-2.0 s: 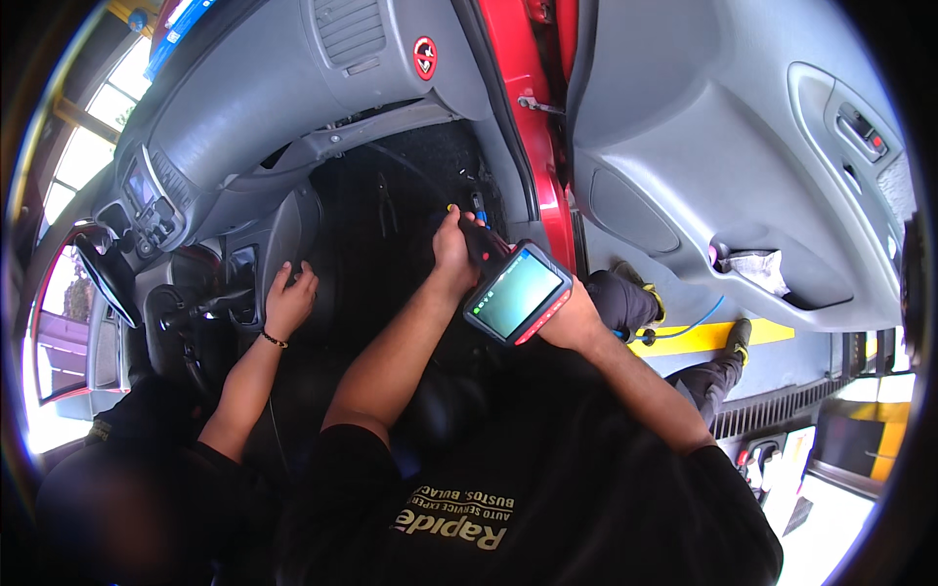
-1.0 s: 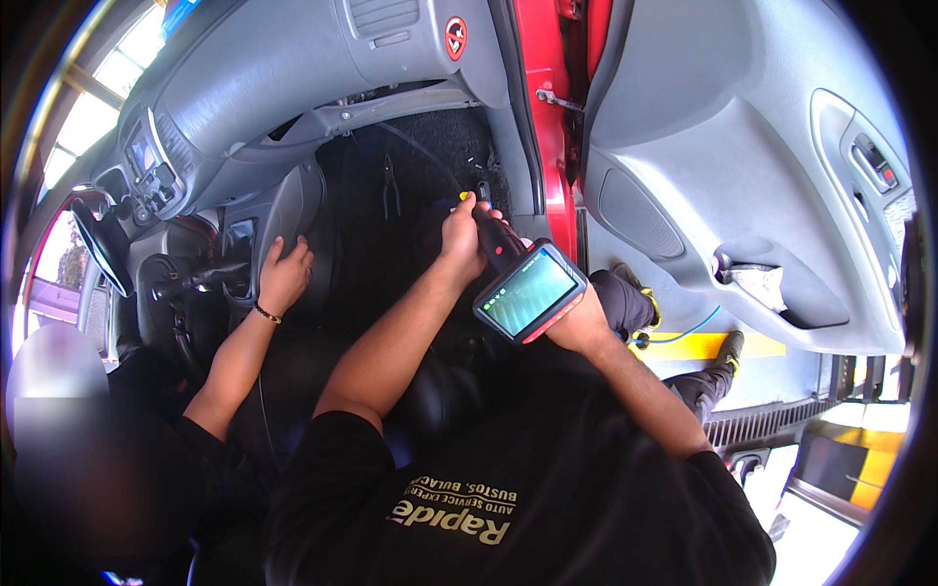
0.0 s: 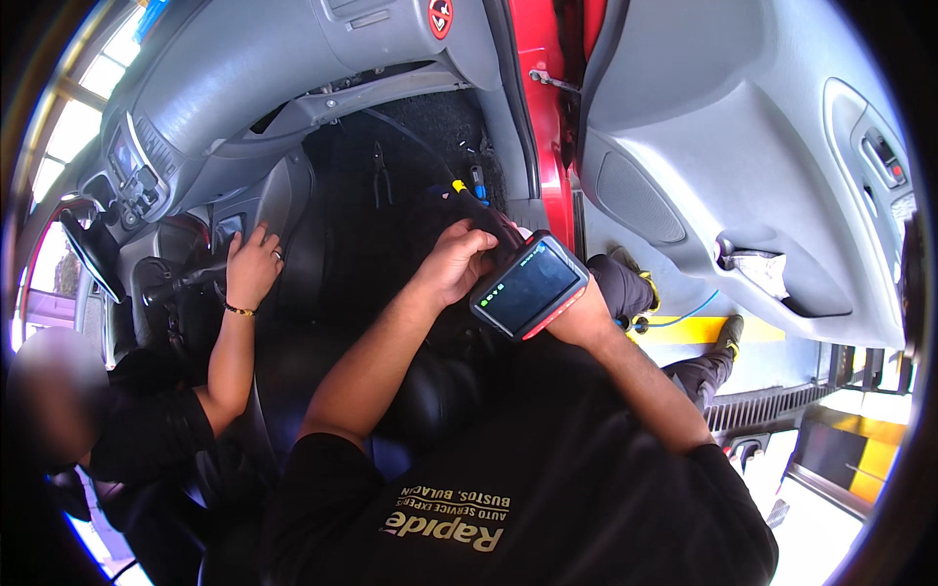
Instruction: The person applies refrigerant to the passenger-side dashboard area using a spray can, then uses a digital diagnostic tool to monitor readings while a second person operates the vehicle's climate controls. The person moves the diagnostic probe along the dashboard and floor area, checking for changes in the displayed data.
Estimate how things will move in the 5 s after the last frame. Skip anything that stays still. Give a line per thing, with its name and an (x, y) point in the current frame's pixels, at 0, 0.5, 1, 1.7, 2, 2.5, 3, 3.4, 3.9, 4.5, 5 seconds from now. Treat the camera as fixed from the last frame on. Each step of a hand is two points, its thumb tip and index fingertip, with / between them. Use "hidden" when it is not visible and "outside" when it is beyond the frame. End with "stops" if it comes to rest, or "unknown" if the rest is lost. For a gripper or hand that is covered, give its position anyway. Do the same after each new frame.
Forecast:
left hand: (489, 241)/(508, 222) (491, 239)/(508, 224) (485, 232)/(510, 223) (486, 231)/(508, 222) (487, 234)/(507, 222) (492, 241)/(507, 223) (492, 239)/(507, 224) (492, 242)/(508, 224) (492, 242)/(508, 224) (487, 220)/(508, 223) (491, 217)/(511, 223)
right hand: (526, 298)/(524, 270) (528, 299)/(526, 271) (529, 298)/(524, 281) (529, 300)/(524, 275) (528, 298)/(523, 279) (530, 302)/(527, 288) (529, 302)/(527, 287) (530, 301)/(527, 285) (526, 303)/(524, 277) (528, 304)/(522, 286) (546, 311)/(535, 263)

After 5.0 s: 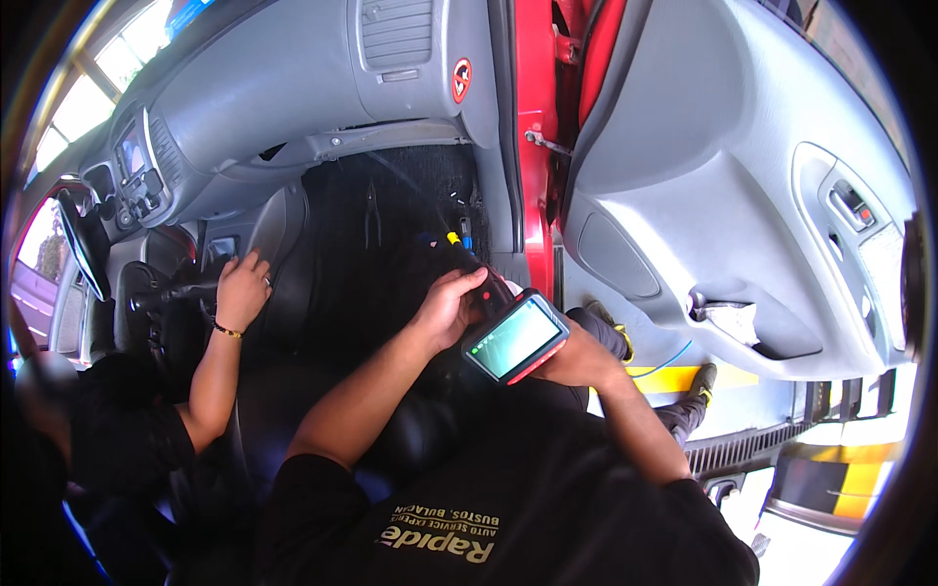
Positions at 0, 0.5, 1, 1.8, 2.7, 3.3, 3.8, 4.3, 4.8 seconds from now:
left hand: (480, 269)/(497, 276) (476, 270)/(496, 276) (472, 275)/(490, 280) (482, 271)/(498, 277) (498, 279)/(498, 280) stops
right hand: (527, 359)/(519, 314) (701, 314)/(738, 184) (646, 205)/(582, 116) (622, 297)/(590, 257) (511, 347)/(509, 325) stops

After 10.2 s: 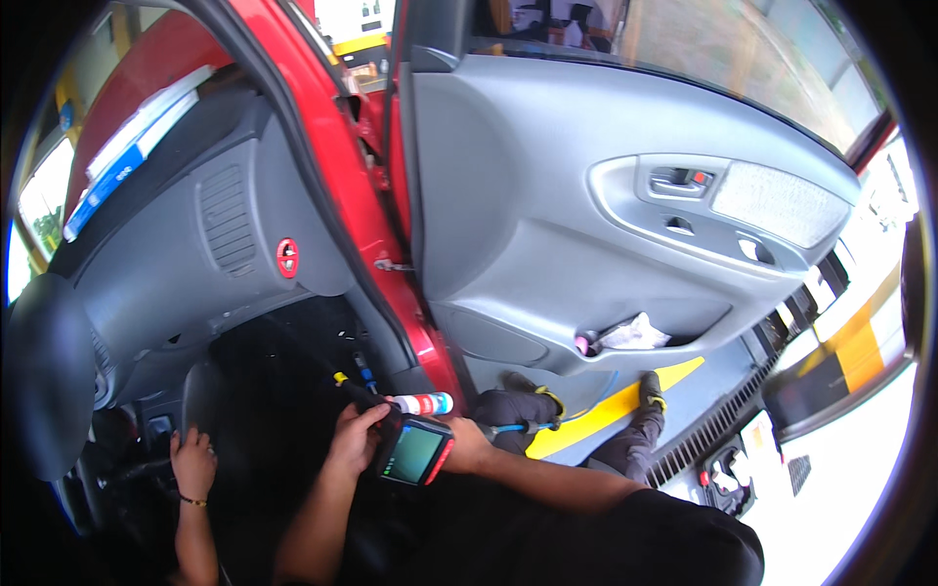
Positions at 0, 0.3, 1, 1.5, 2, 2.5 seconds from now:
red and black inspection spray tool with screen, probe and attached can: (412, 445) (415, 447) (417, 445) (413, 444) (416, 445) (439, 439)
left hand: (383, 407)/(387, 398) (386, 407)/(388, 397) (387, 406)/(389, 398) (373, 395)/(390, 395) (344, 379)/(359, 386) (337, 359)/(348, 362)
right hand: (420, 454)/(416, 425) (424, 450)/(423, 426) (425, 453)/(421, 426) (423, 452)/(423, 429) (422, 455)/(422, 430) (437, 452)/(434, 441)

